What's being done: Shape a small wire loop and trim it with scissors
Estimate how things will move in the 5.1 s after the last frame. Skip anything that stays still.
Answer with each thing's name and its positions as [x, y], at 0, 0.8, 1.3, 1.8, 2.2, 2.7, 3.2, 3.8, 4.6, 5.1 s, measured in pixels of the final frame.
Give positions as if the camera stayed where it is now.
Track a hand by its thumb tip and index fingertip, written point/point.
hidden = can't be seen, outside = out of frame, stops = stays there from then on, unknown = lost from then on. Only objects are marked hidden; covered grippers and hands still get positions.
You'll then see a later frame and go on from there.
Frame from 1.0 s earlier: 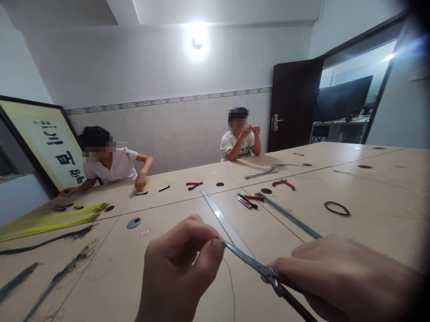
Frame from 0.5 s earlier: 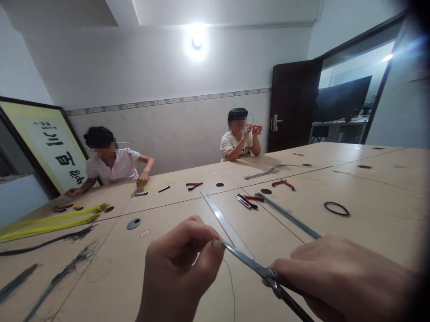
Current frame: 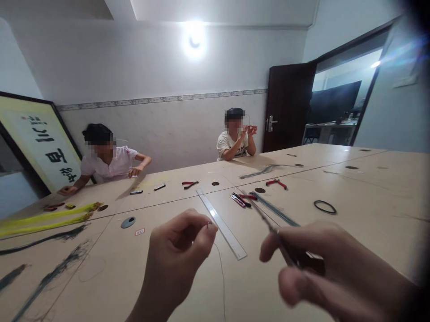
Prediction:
small metal scissors: hidden [261, 243] [254, 233] [259, 239] [264, 245] stops
thin wire with a small loop: [211, 224] [245, 249] outside hidden outside hidden outside outside outside outside
left hand: [212, 228]/[215, 239] [248, 254]/[250, 273] outside unknown

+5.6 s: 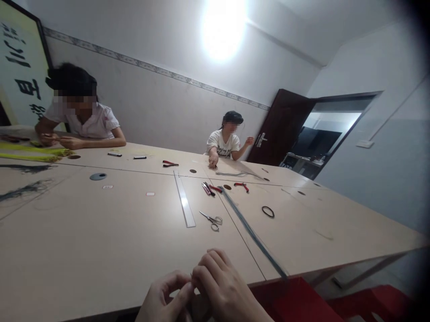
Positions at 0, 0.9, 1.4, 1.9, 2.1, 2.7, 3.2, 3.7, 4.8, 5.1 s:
small metal scissors: [210, 219] [210, 219] [210, 219] [213, 222] [215, 247] outside stops
thin wire with a small loop: [192, 283] [196, 289] [182, 280] [181, 292] [177, 298] [177, 307] [180, 315] stops
left hand: [199, 279]/[195, 299] [197, 280]/[193, 299] [184, 276]/[182, 292] [185, 287]/[182, 305] [181, 297]/[181, 317] [184, 305]/[182, 314] [182, 311]/[185, 319] [182, 315]/[189, 321] [182, 310]/outside [183, 311]/outside
right hand: [198, 277]/[195, 288] [206, 283]/[203, 291] [215, 220]/[217, 215] [211, 224]/[213, 220] [209, 254]/[215, 259] outside outside outside outside outside

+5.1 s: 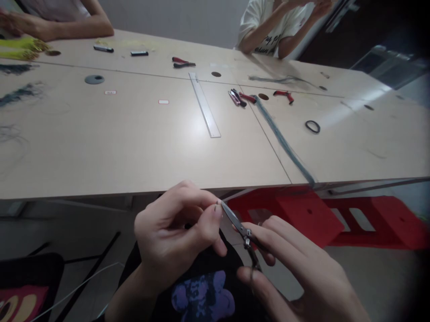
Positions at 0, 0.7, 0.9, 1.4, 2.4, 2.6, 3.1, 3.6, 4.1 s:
small metal scissors: [245, 235] [247, 237] [248, 237] [248, 238] [248, 240] [247, 241] [245, 243] [246, 246] [246, 248]
thin wire with a small loop: [218, 204] [218, 205] [218, 204] [219, 206] [220, 206] [218, 208] [214, 211] [214, 213] [213, 214]
left hand: [218, 201]/[229, 215] [217, 199]/[227, 216] [219, 199]/[229, 213] [217, 201]/[228, 218] [222, 200]/[230, 215] [218, 203]/[228, 221] [214, 204]/[224, 226] stops
right hand: [254, 257]/[243, 234] [249, 257]/[240, 232] [247, 259]/[238, 233] [249, 259]/[239, 232] [243, 259]/[239, 235] [244, 257]/[237, 234] [247, 263]/[238, 236] [249, 265]/[238, 239] [246, 270]/[237, 233]

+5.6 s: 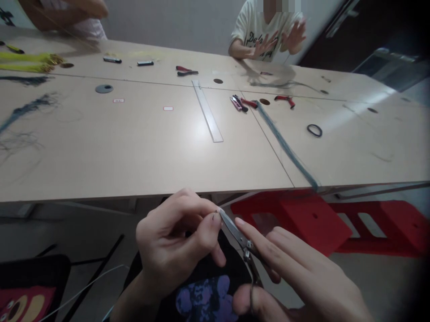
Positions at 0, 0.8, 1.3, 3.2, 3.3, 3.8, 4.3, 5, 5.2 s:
small metal scissors: [247, 247] [263, 246] [247, 244] [208, 112] [212, 111] [230, 95] [235, 84] [241, 85] [239, 85]
thin wire with a small loop: [216, 213] [212, 210] [218, 214] hidden [186, 133] [195, 121] [196, 127] [200, 133] [200, 133]
right hand: [247, 268]/[237, 224] [251, 275]/[250, 216] [240, 276]/[237, 220] [198, 109]/[192, 116] [200, 109]/[194, 115] [228, 88]/[212, 109] [234, 84]/[223, 105] [248, 89]/[232, 106] [248, 90]/[235, 108]

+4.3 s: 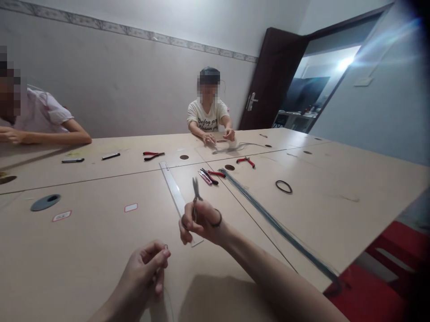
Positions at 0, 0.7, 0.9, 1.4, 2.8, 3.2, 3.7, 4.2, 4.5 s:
small metal scissors: [198, 199] [204, 207] [202, 210] [199, 215] [195, 223] [193, 250] [196, 218] [210, 198] [207, 200]
thin wire with a small loop: [166, 248] [172, 255] [172, 255] [173, 253] [130, 168] hidden hidden hidden hidden
left hand: [178, 247]/[166, 264] [180, 254]/[170, 265] [182, 255]/[171, 267] [183, 250]/[172, 267] [133, 167]/[138, 181] unknown
right hand: [196, 202]/[191, 225] [213, 213]/[201, 238] [213, 219]/[205, 243] [211, 227]/[197, 252] [166, 245]/[168, 257] [167, 295]/[174, 298] [178, 238]/[175, 241] [204, 199]/[206, 195] [203, 200]/[205, 196]

